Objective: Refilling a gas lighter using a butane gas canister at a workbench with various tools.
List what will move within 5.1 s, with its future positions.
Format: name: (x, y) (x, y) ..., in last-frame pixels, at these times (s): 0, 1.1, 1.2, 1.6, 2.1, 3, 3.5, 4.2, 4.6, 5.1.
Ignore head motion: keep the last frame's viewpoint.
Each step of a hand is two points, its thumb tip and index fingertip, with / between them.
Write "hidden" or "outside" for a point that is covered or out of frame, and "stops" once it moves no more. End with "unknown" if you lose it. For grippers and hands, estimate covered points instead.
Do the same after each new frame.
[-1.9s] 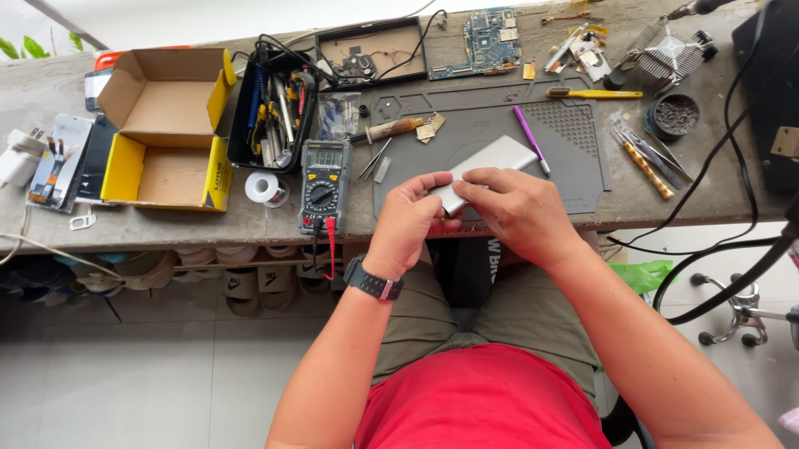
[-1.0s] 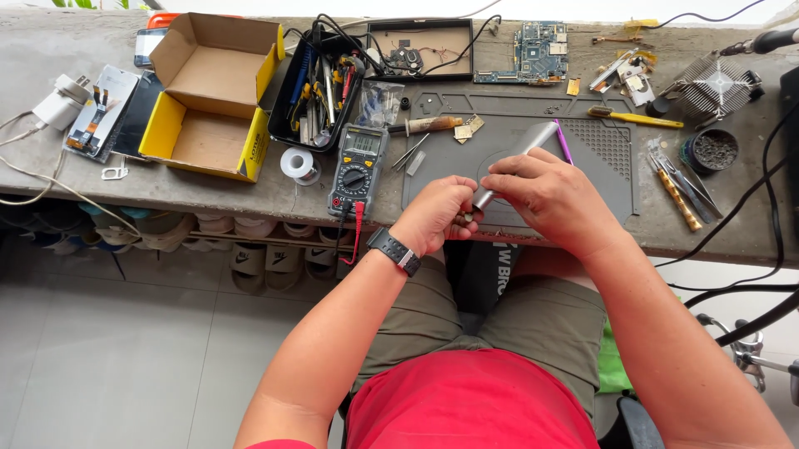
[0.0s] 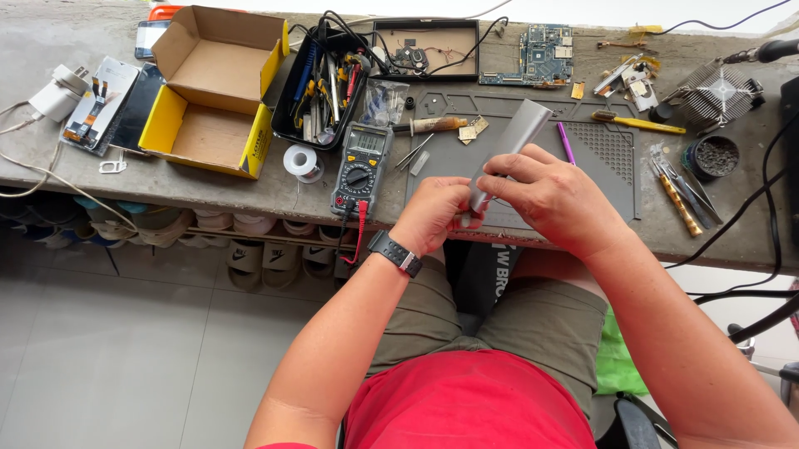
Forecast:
silver power bank: (509, 152) (512, 177) (516, 175) (521, 158) (527, 133) (524, 138) (515, 136) (504, 146) stops
small gray end-cover strip: hidden hidden hidden hidden hidden hidden (515, 111) (358, 131) hidden hidden
slim silver metal blade tool: hidden (558, 179) (564, 180) hidden hidden (619, 187) stops
left hand: (469, 204)/(486, 189) (489, 188)/(488, 165) (494, 185)/(493, 164) (517, 159)/(514, 137) (520, 120)/(526, 111) (521, 130)/(524, 119) (513, 127)/(514, 97) (364, 146)/(373, 122) (393, 139)/(401, 130) (405, 137)/(402, 146)
right hand: (499, 178)/(483, 188) (516, 179)/(523, 162) (519, 177)/(526, 161) (526, 164)/(534, 142) (590, 152)/(588, 135) (537, 131)/(540, 118) (536, 123)/(539, 113) (535, 142)/(541, 121) stops

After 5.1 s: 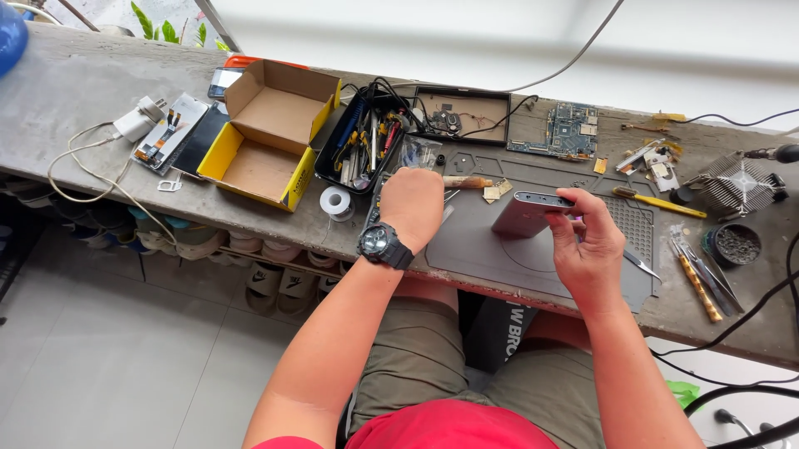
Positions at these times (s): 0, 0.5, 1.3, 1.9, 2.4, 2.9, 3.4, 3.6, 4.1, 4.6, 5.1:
silver power bank: (529, 213) (531, 214) (530, 216) (528, 213) (526, 210) (537, 227) (515, 246) (516, 247) (513, 248) (520, 256) (520, 256)
left hand: (433, 191)/(430, 198) (431, 188)/(431, 195) (487, 135)/(489, 143) (480, 115)/(483, 105) (492, 133)/(494, 135) (447, 222)/(447, 223) (461, 260)/(461, 261) (461, 265)/(460, 265) (450, 266)/(452, 257) (317, 247)/(310, 225) (248, 241)/(247, 225)
right hand: (554, 211)/(565, 190) (553, 211)/(565, 190) (552, 213)/(564, 191) (556, 211)/(568, 189) (550, 208)/(562, 189) (555, 190)/(555, 169) (525, 214)/(523, 193) (526, 214)/(526, 196) (495, 245)/(506, 219) (443, 247)/(440, 233) (402, 248)/(393, 241)

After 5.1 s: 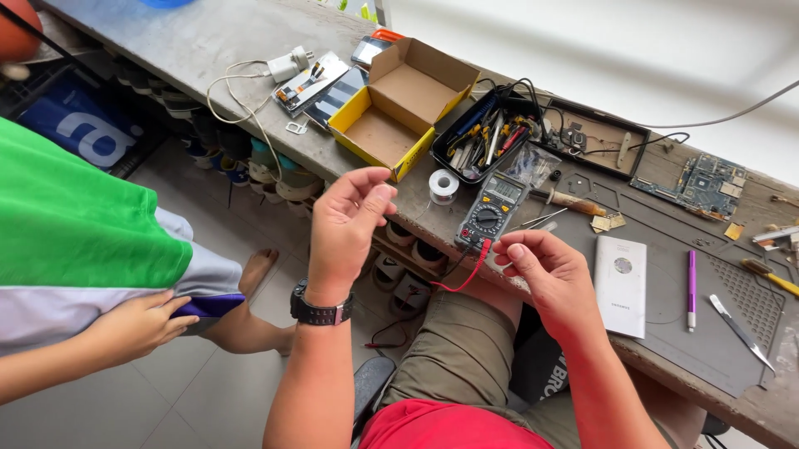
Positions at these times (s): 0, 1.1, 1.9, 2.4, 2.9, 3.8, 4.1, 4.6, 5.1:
silver power bank: (621, 286) (621, 286) (621, 286) (621, 286) (621, 286) (621, 286) (621, 286) (623, 275) (638, 269)
orange long-nozzle gas lighter: hidden (687, 214) outside (794, 238) outside (568, 226) (555, 207) (578, 207) (590, 211)
left hand: (385, 188)/(387, 174) (600, 269)/(612, 242) (795, 143)/outside outside (771, 182)/(798, 167) (553, 206)/(588, 189) (538, 191)/(565, 162) (581, 237)/(575, 173) (587, 239)/(585, 182)
right hand: (513, 241)/(504, 233) (666, 230)/(661, 196) (767, 254)/(724, 219) (684, 258)/(730, 210) (755, 250)/(774, 225) (540, 250)/(539, 229) (541, 247)/(537, 231) (613, 273)/(641, 251) (617, 286)/(642, 261)

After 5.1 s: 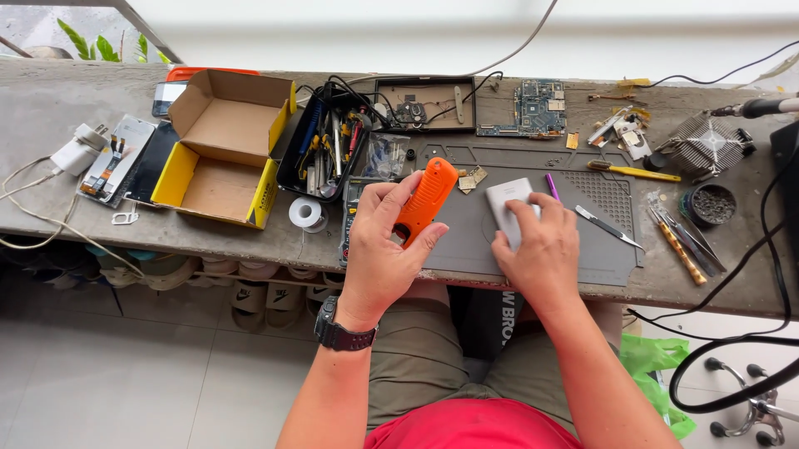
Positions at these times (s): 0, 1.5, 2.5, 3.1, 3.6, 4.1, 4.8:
orange long-nozzle gas lighter: (421, 210) (412, 197) (287, 175) (249, 138) (251, 160) stops
left hand: (443, 225)/(415, 172) (442, 209)/(409, 170) (320, 183)/(269, 139) (268, 147)/(237, 130) (289, 181)/(283, 165) (410, 253)/(408, 235) (478, 239)/(473, 216)
right hand: (504, 236)/(512, 206) (436, 215)/(433, 224) (430, 223)/(425, 222) (427, 224)/(420, 222) (427, 222)/(422, 222) (439, 214)/(434, 213) (519, 253)/(533, 234)

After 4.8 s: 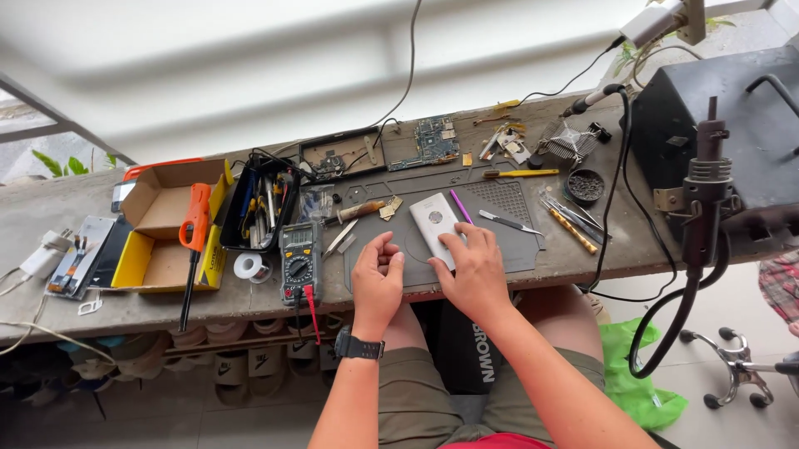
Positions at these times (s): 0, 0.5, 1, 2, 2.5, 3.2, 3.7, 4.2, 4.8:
left hand: (397, 255)/(389, 236) (407, 256)/(405, 242) (373, 313)/(379, 292) (199, 406)/(250, 419) (237, 374)/(284, 368) (350, 282)/(353, 277) (334, 303)/(339, 300) (346, 303)/(346, 288) (364, 283)/(360, 269)
right hand: (435, 259)/(442, 240) (421, 252)/(427, 234) (416, 253)/(413, 251) outside (284, 443)/(250, 415) (408, 254)/(405, 243) (370, 265)/(363, 255) (356, 273)/(349, 275) (368, 263)/(360, 256)

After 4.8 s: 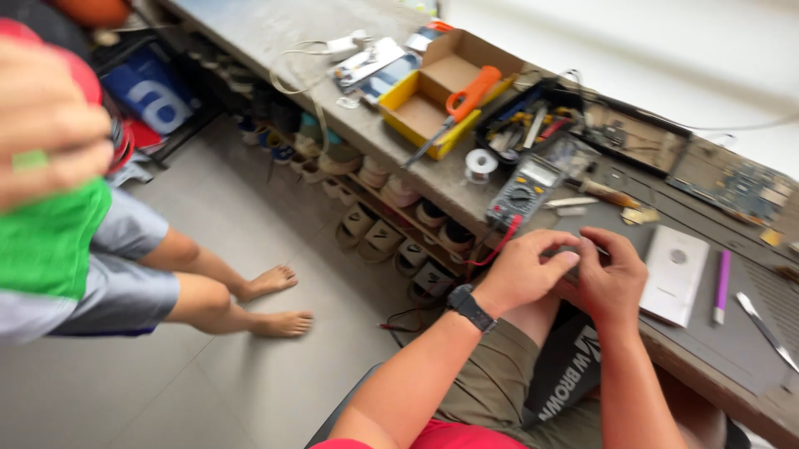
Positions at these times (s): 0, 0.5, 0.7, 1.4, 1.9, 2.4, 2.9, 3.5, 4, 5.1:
left hand: (575, 255)/(580, 241) (610, 241)/(617, 235) (611, 243)/(616, 238) (587, 213)/(606, 214) (525, 257)/(535, 254) (383, 318)/(370, 320) (320, 374)/(301, 389) (279, 396)/(285, 388) (322, 364)/(314, 358) (441, 320)/(425, 301)
right hand: (586, 242)/(586, 231) (639, 266)/(647, 250) (650, 267)/(654, 252) (596, 220)/(601, 201) (524, 251)/(540, 223) (379, 311)/(369, 284) (320, 361)/(298, 340) (292, 373)/(265, 367) (327, 362)/(314, 344) (432, 308)/(426, 271)

